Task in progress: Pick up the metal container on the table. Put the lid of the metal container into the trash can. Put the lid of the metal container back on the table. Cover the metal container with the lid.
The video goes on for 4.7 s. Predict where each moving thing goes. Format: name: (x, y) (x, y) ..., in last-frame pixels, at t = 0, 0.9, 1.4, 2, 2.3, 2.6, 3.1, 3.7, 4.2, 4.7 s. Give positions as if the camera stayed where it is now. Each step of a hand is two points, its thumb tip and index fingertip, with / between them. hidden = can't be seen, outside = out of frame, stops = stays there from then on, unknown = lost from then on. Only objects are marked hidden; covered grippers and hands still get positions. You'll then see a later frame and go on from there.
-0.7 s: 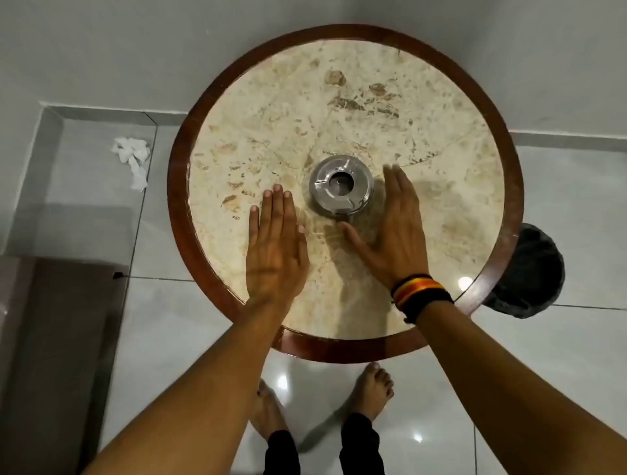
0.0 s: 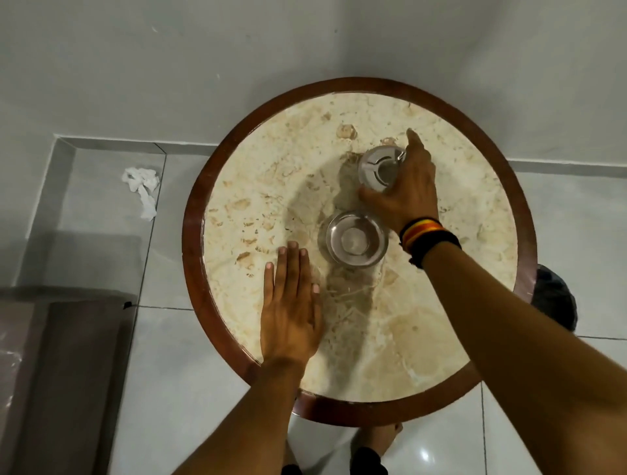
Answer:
round metal ashtray lid with center hole: (383, 169) (386, 173) (386, 173) (386, 173) (386, 173) (386, 173) (386, 173) (380, 172) (382, 191) (382, 194)
shallow metal ashtray bowl: (355, 239) (371, 239) (591, 282) (534, 327) (548, 319) (550, 239) (361, 251) stops
left hand: (313, 284)/(299, 251) (326, 293)/(321, 254) (336, 297)/(339, 258) (335, 297)/(339, 257) (333, 296)/(336, 256) (328, 292)/(329, 253) (324, 289)/(319, 248) stops
right hand: (358, 186)/(411, 133) (381, 280)/(372, 266) (603, 317)/(594, 313) (537, 342)/(536, 342) (545, 335)/(541, 335) (557, 281)/(552, 278) (380, 292)/(376, 278) (357, 191)/(393, 139) (356, 201)/(397, 152) (356, 208)/(396, 160)

